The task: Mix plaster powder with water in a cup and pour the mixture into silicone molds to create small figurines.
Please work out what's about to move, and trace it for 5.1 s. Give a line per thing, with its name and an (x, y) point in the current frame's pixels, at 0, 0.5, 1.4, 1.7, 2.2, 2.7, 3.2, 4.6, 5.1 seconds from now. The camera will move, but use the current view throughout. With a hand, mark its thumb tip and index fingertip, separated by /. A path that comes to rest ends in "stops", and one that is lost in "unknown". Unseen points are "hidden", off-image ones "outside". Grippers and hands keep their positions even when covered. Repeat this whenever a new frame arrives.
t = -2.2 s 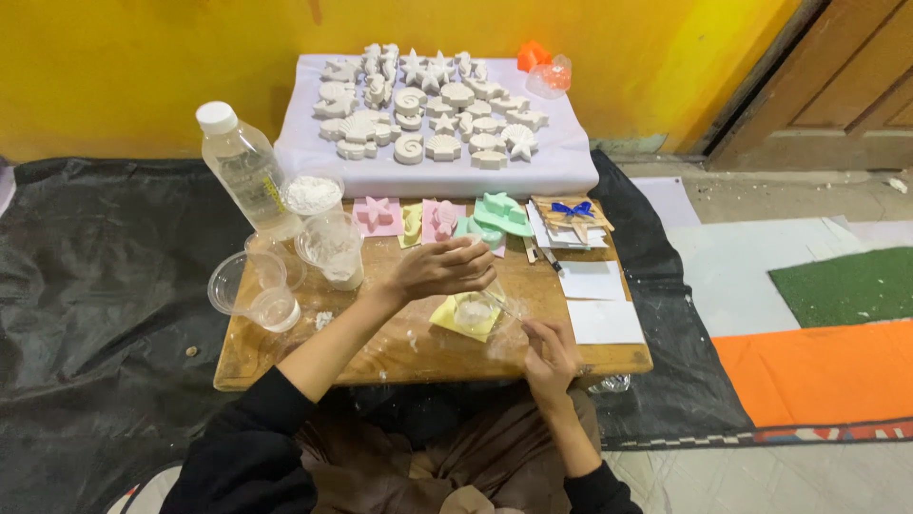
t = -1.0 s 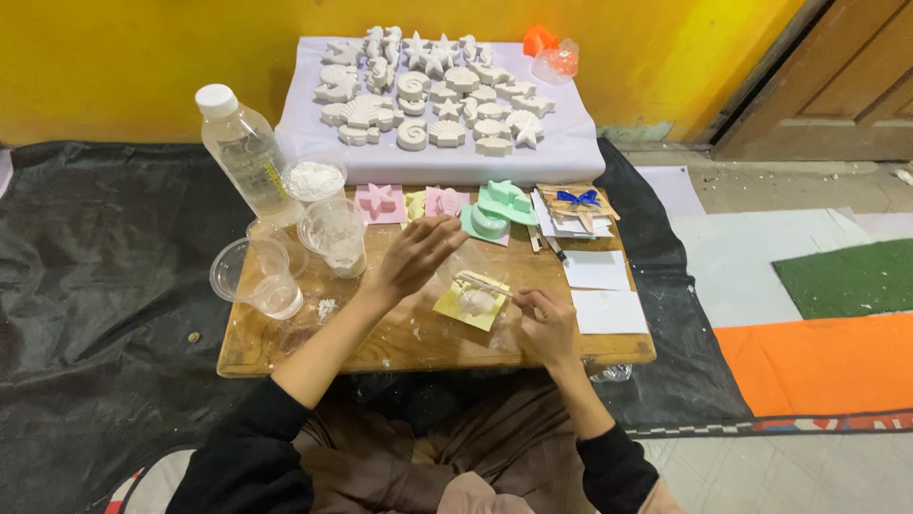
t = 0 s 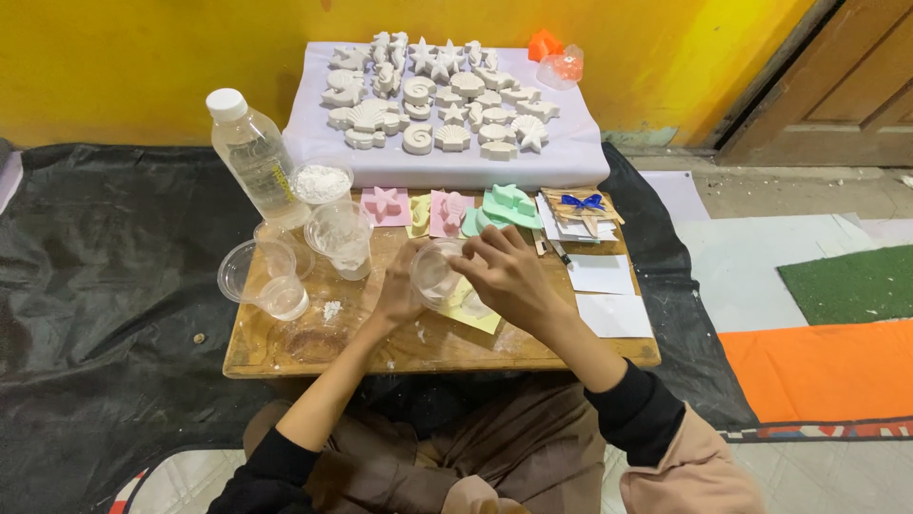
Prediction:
clear plastic mixing cup: (438, 271) (418, 256) stops
square yellow silicone mold: (474, 304) (474, 304) (477, 313) (478, 311) (480, 312) (479, 311) (480, 312) (474, 323) (477, 331)
left hand: (452, 280)/(442, 250) (449, 297)/(407, 253) (440, 306)/(441, 307) (449, 311)/(442, 306) (450, 319)/(443, 315) (455, 323)/(454, 322) (470, 328)/(459, 324) (451, 335)/(444, 327) (456, 335)/(446, 333)
right hand: (461, 259)/(451, 264) (530, 299)/(530, 293) (512, 299)/(511, 293) (510, 301)/(508, 295) (506, 293)/(507, 279) (500, 282)/(499, 265) (498, 295)/(494, 271) (502, 315)/(502, 290) (510, 330)/(515, 307)

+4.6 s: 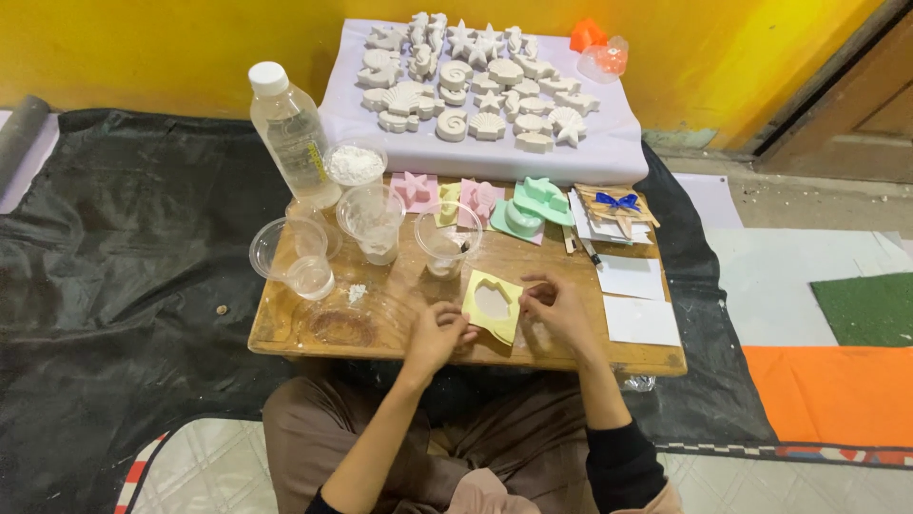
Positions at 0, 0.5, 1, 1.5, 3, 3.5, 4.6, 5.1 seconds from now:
left hand: (467, 316)/(460, 308) (473, 316)/(463, 314) (472, 321)/(459, 322) (469, 310)/(469, 310) (473, 323)/(466, 326) (465, 309)/(463, 304) (469, 331)/(473, 332) (466, 330)/(470, 331)
right hand: (520, 301)/(521, 276) (526, 316)/(533, 294) (529, 301)/(531, 281) (514, 280)/(509, 259) (487, 263)/(491, 240) (519, 300)/(516, 274) (500, 289)/(502, 262) (499, 290)/(500, 262)

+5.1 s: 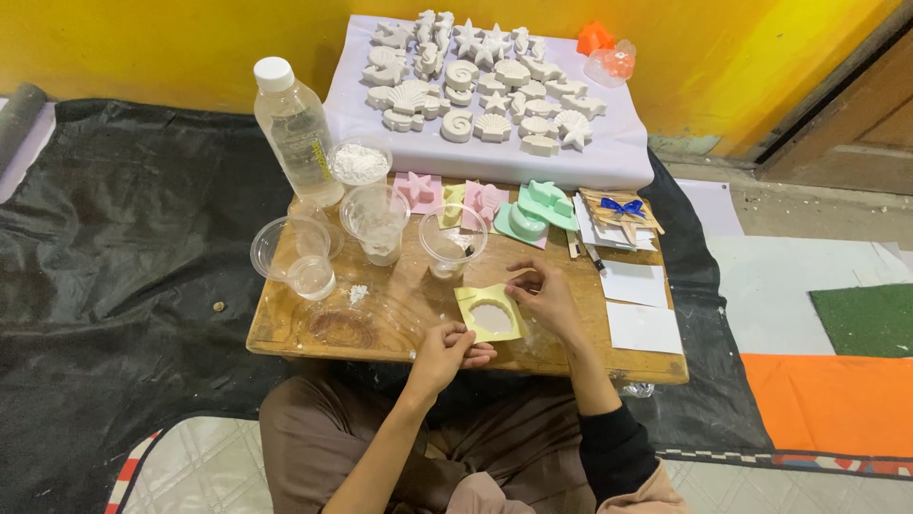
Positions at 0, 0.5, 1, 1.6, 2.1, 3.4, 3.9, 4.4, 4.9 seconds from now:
clear plastic mixing cup: (452, 241) (452, 241) (455, 239) (462, 296) (457, 287) (468, 258) (437, 277) (388, 293) (381, 286)
thin stirring stick with dark tip: (464, 256) (464, 256) (464, 256) (479, 287) (468, 287) (491, 279) (465, 277) (411, 297) (404, 294)
left hand: (472, 332)/(475, 333) (479, 331)/(475, 332) (479, 284)/(429, 232) (490, 281)/(466, 263) (484, 287)/(463, 258) (497, 278)/(491, 274) (462, 282)/(443, 248) (418, 313)/(377, 269) (417, 304)/(374, 254)
right hand: (506, 293)/(507, 265) (512, 295)/(511, 270) (530, 283)/(532, 274) (498, 302)/(502, 300) (480, 297)/(481, 296) (498, 299)/(495, 305) (491, 283)/(494, 285) (418, 232)/(421, 206) (390, 204)/(392, 202)

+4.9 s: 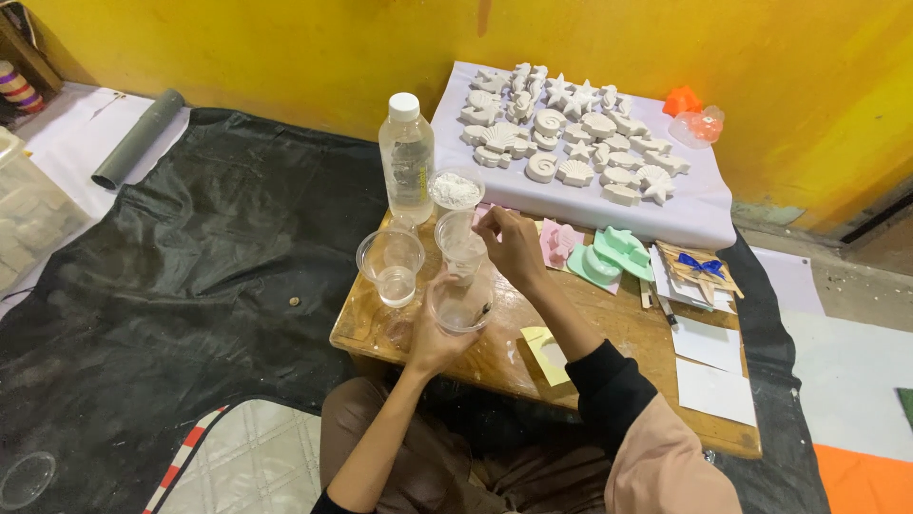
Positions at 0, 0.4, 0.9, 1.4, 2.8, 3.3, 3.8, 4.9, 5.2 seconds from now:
clear plastic mixing cup: (459, 303) (465, 296) (468, 295) (483, 302) (485, 310) stops
thin stirring stick with dark tip: (481, 314) (487, 308) (487, 304) (500, 310) stops
clear plastic water cup: (392, 266) (392, 266) (392, 266) (392, 266) (397, 259) (432, 284) (444, 287) (452, 292) (455, 294)
clear plastic spoon: (468, 243) (488, 241) (500, 237) (505, 294) (486, 247) hidden hidden hidden hidden
left hand: (492, 325)/(459, 273) (489, 325)/(459, 271) (494, 322)/(459, 273) (507, 329)/(475, 279) (427, 272)/(357, 248) (443, 296)/(424, 250) (439, 299)/(447, 246) (438, 305)/(462, 253) (436, 309)/(462, 254)
right hand: (474, 229)/(477, 227) (500, 222)/(509, 225) (549, 210)/(552, 217) (538, 276)/(544, 284) (496, 236)/(516, 213) (534, 295)/(540, 285) (507, 306)/(516, 297) (505, 299)/(508, 299) (507, 302)/(509, 301)

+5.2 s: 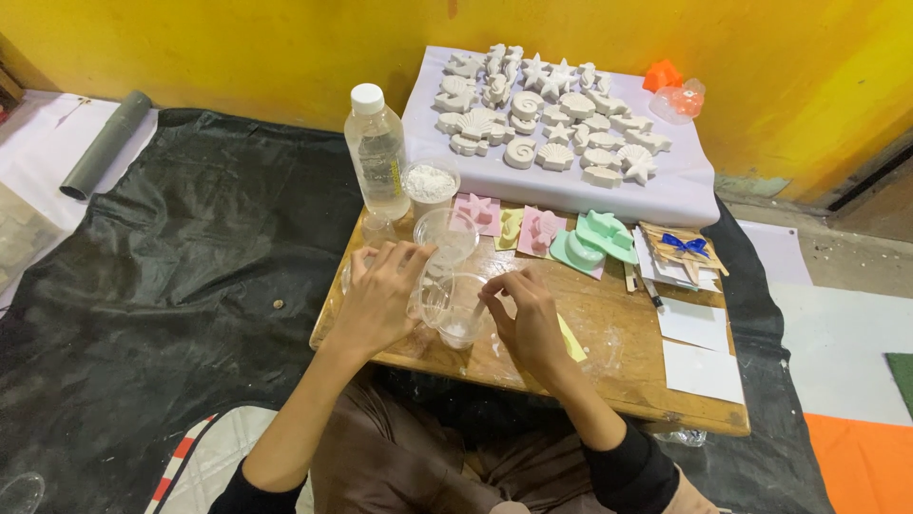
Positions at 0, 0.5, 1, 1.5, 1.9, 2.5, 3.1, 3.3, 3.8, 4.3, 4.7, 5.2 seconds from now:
clear plastic mixing cup: (462, 310) (462, 310) (462, 310) (480, 329) (534, 343) (556, 342) (558, 346) (551, 337) (553, 329) (551, 331) (554, 334) (556, 336)
thin stirring stick with dark tip: (475, 313) (477, 310) (466, 323) (487, 339) (529, 336) (553, 337) (557, 332) (548, 334) (554, 335) stops
clear plastic water cup: (428, 293) (410, 282) (379, 277) (389, 268) stops
left hand: (413, 307)/(436, 250) (433, 310)/(419, 254) (420, 293)/(355, 250) (506, 333)/(474, 299) (553, 336)/(536, 309) (566, 344)/(556, 310) (570, 341)/(563, 315) (558, 334)/(549, 305) (569, 328)/(547, 295) (570, 321)/(544, 295) (570, 327)/(550, 299) (573, 338)/(552, 301)
right hand: (485, 296)/(486, 295) (494, 284)/(496, 286) (474, 325)/(471, 319) (494, 339)/(498, 340) (537, 350)/(541, 351) (565, 345)/(563, 355) (558, 335)/(560, 341) (552, 341)/(555, 349) (557, 327)/(559, 337) (571, 327)/(563, 342) (567, 330)/(564, 348) (572, 335)/(562, 353)

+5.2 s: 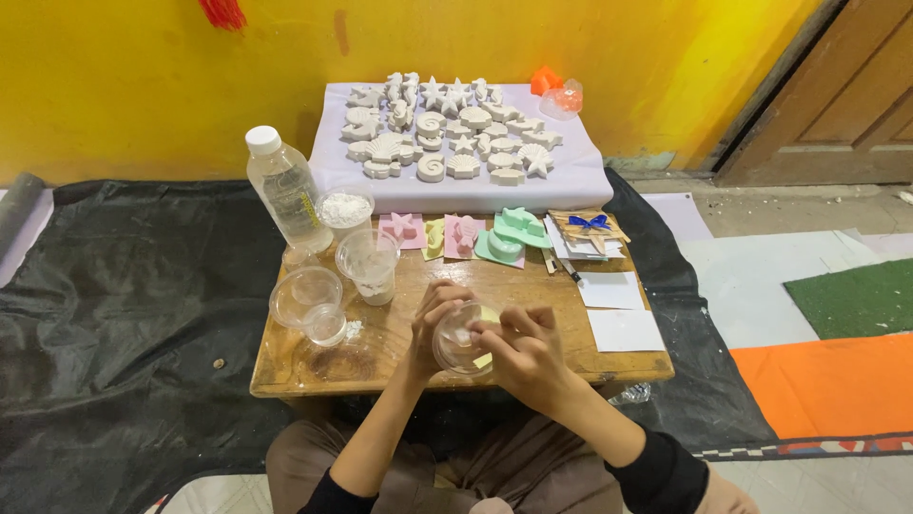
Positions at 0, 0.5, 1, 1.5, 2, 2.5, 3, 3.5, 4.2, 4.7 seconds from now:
clear plastic mixing cup: (465, 336) (472, 337) (471, 333) (472, 336) (474, 334) (485, 329) (468, 331) (463, 328) stops
thin stirring stick with dark tip: (471, 333) (476, 324) (471, 326) (474, 331) (476, 323) (482, 323) (470, 320) (465, 317) (473, 311) (464, 312)
left hand: (488, 334)/(461, 304) (494, 328)/(477, 302) (491, 327)/(471, 298) (493, 333)/(475, 303) (495, 327)/(480, 303) (496, 324)/(492, 305) (486, 323)/(485, 305) (482, 318)/(464, 297) (485, 310)/(469, 292) (479, 307)/(459, 300)
right hand: (484, 331)/(479, 350) (500, 323)/(484, 335) (494, 328)/(480, 341) (492, 333)/(479, 344) (497, 324)/(475, 332) (501, 320)/(494, 329) (489, 323)/(481, 332) (481, 320)/(478, 332) (486, 309)/(478, 322) (469, 313)/(472, 320)

